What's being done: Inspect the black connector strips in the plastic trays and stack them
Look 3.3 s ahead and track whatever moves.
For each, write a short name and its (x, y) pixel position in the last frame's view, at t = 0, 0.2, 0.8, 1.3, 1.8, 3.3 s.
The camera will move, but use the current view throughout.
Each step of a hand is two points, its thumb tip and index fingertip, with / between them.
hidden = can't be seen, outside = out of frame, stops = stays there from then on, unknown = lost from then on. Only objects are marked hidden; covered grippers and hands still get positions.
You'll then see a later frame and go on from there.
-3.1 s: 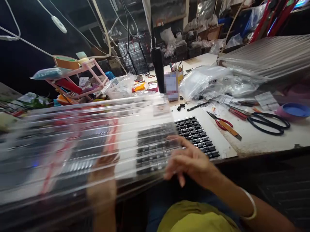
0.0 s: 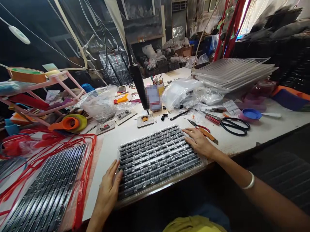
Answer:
trayful of black connector strips: (156, 160) (157, 159) (166, 184) (147, 147) (157, 164) (149, 159)
clear ribbed plastic tray lid: (156, 159) (157, 158) (166, 183) (147, 141) hidden hidden
clear ribbed plastic tray: hidden hidden hidden (148, 150) (157, 164) (150, 158)
left hand: (119, 171)/(118, 160) (123, 171)/(121, 159) (109, 215)/(118, 189) (86, 173)/(96, 172) (116, 168)/(114, 160) (113, 180)/(114, 164)
right hand: (186, 137)/(181, 130) (185, 137)/(177, 131) (213, 168)/(195, 158) (196, 135)/(191, 125) (181, 139)/(183, 135) (167, 154)/(163, 142)

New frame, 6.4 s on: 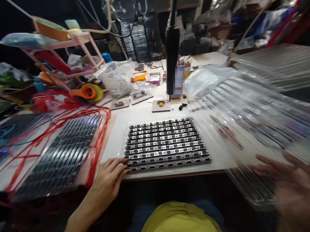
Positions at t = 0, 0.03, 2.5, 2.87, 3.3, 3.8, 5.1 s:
clear ribbed plastic tray: (261, 134) (263, 134) hidden (176, 146) (165, 146) (162, 144) (168, 151)
left hand: (126, 171)/(130, 169) (127, 170)/(130, 168) (114, 178)/(116, 165) (107, 165)/(112, 156) (126, 157)/(126, 142) (128, 158)/(126, 142) unknown

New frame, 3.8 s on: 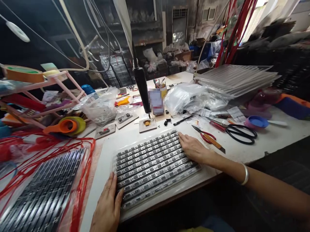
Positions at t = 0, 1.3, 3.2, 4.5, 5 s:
trayful of black connector strips: (153, 165) (158, 163) (156, 166) (162, 167) (162, 167)
clear ribbed plastic tray lid: hidden (157, 164) (45, 201) (67, 180) (67, 180)
clear ribbed plastic tray: (154, 166) (162, 172) hidden hidden hidden
right hand: (187, 146)/(177, 139) (183, 137)/(191, 146) (171, 158)/(166, 148) (192, 150)/(189, 142) (191, 151)/(189, 142)

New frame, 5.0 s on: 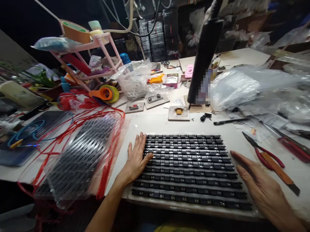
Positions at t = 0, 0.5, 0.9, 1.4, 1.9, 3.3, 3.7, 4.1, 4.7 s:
trayful of black connector strips: (188, 168) (182, 167) (186, 164) (185, 166) (183, 159) stops
orange utility knife: (282, 173) (282, 173) (282, 173) (282, 173) (282, 173) (235, 132) (223, 144) (220, 147) (213, 142)
left hand: (152, 152)/(145, 135) (142, 152)/(135, 137) (141, 159)/(134, 142) (149, 187)/(135, 156) (147, 180)/(133, 154) (221, 191)/(210, 164) (221, 190)/(209, 164) (224, 192)/(211, 164) (225, 192)/(211, 165)
right hand: (238, 168)/(232, 153) (244, 166)/(239, 155) (251, 167)/(243, 157) (245, 169)/(242, 156) (239, 170)/(232, 156) (226, 139)/(220, 127) (222, 142)/(215, 123) (217, 144)/(211, 127) (211, 151)/(205, 128)

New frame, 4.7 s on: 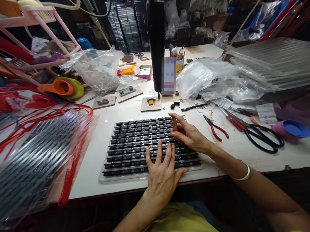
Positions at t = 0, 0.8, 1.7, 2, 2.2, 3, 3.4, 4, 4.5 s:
orange utility knife: (175, 126) (180, 125) (209, 123) (216, 136) (216, 136) stops
left hand: (186, 166)/(176, 146) (183, 164)/(176, 146) (128, 176)/(113, 157) (122, 178)/(104, 158) (123, 177)/(106, 158) (124, 178)/(105, 158) (118, 178)/(95, 159) (121, 177)/(101, 158) (127, 175)/(109, 157)
right hand: (173, 133)/(168, 114) (172, 132)/(176, 118) (200, 127)/(212, 105) (209, 136)/(226, 119) (207, 136)/(226, 120) (204, 137)/(223, 120) (203, 137)/(222, 120) unknown

